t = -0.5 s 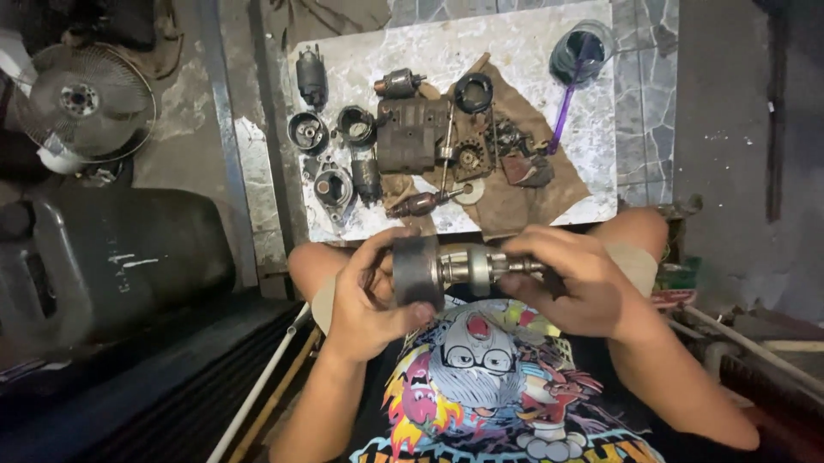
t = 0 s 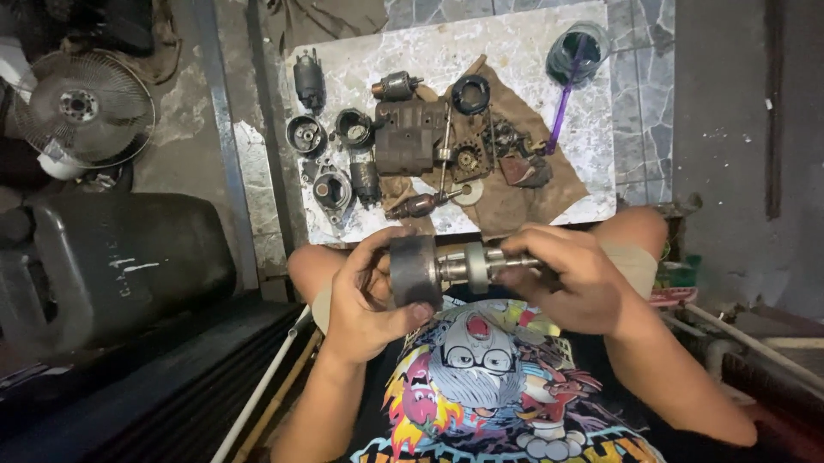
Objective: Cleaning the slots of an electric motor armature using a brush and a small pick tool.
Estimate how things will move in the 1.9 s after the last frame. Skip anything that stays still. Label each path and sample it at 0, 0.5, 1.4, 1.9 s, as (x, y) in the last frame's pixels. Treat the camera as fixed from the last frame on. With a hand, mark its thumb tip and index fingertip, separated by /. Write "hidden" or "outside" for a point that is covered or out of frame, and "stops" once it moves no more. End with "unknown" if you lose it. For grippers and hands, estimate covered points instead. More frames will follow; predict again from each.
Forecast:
right hand: (500, 267)/(498, 258) (517, 293)/(511, 241) (501, 306)/(494, 233) (514, 295)/(500, 245)

